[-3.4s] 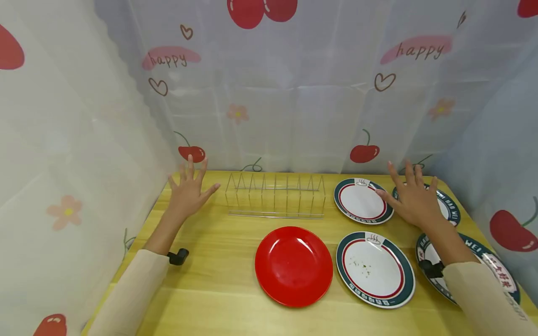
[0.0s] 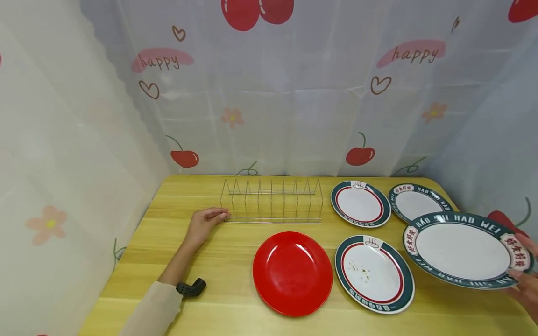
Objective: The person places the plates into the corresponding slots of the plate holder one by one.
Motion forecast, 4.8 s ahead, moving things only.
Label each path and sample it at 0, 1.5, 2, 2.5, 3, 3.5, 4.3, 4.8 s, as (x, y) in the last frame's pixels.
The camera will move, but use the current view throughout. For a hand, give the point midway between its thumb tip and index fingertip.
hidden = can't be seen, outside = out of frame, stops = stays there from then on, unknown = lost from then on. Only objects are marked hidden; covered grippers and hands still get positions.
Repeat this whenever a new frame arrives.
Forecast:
large oval plate with green lettered rim: (467, 250) (373, 212) (342, 197) (319, 192) (301, 184) (277, 180) (250, 180) (244, 182)
right hand: (511, 251) (412, 201) (377, 184) (350, 176) (325, 167) (293, 166) (256, 165) (243, 166)

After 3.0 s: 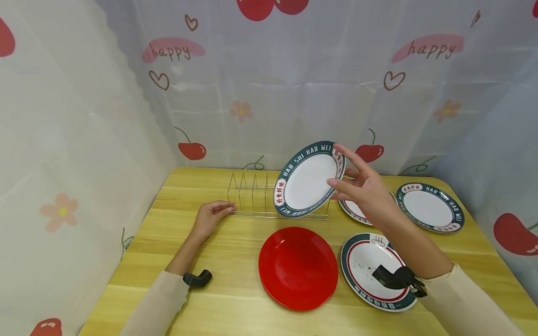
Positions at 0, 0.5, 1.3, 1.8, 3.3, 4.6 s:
large oval plate with green lettered rim: (309, 179) (286, 175) (258, 175) (251, 176) (249, 181) (248, 180)
right hand: (335, 163) (302, 161) (265, 159) (251, 159) (252, 169) (377, 187)

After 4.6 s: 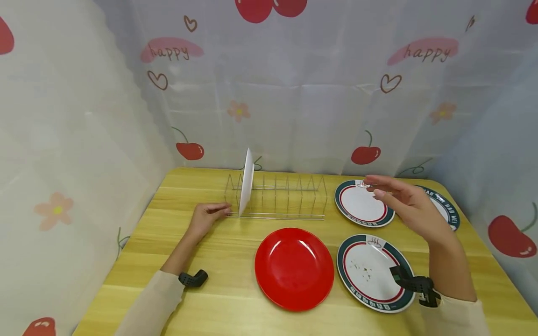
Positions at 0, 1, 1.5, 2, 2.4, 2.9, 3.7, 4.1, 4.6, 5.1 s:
smaller plate with green lettered rim: (433, 207) (433, 207) (433, 207) (433, 207) (425, 206) (428, 208) (437, 201) (445, 192) (437, 179) (420, 170)
right hand: (373, 187) (445, 188) (472, 205) unknown

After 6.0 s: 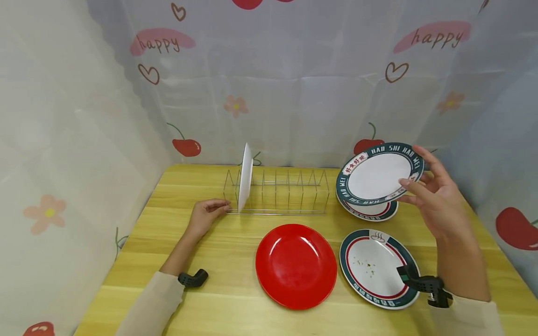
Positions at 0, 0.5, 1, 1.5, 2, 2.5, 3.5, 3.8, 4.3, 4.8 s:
smaller plate with green lettered rim: (380, 174) (350, 176) (321, 174) (290, 171) (270, 174) (260, 178) stops
right hand: (411, 164) (377, 163) (340, 158) (304, 154) (277, 157) (262, 161) (257, 169) (266, 170) (303, 174) (352, 192)

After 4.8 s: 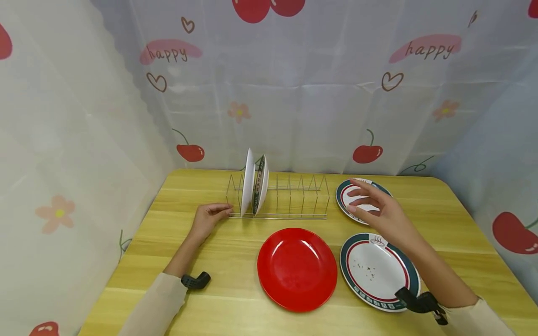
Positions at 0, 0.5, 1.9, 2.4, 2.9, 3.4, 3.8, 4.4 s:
speckled plate with green rim and red ring: (380, 272) (380, 272) (380, 273) (381, 273) (380, 270) (380, 249) (367, 231) (348, 208)
right hand: (351, 194) (393, 222) (408, 267) (407, 261) (409, 257) (412, 240) (400, 221) (380, 199)

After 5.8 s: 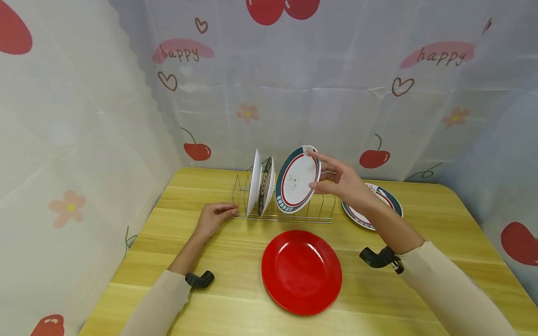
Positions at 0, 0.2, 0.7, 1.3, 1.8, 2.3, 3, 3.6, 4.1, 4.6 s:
speckled plate with green rim and red ring: (298, 179) (292, 180) (283, 183) (279, 186) stops
right hand: (312, 170) (303, 169) (288, 173) (281, 177) (281, 180) (313, 177) (395, 181) (406, 199) (399, 209) (397, 212)

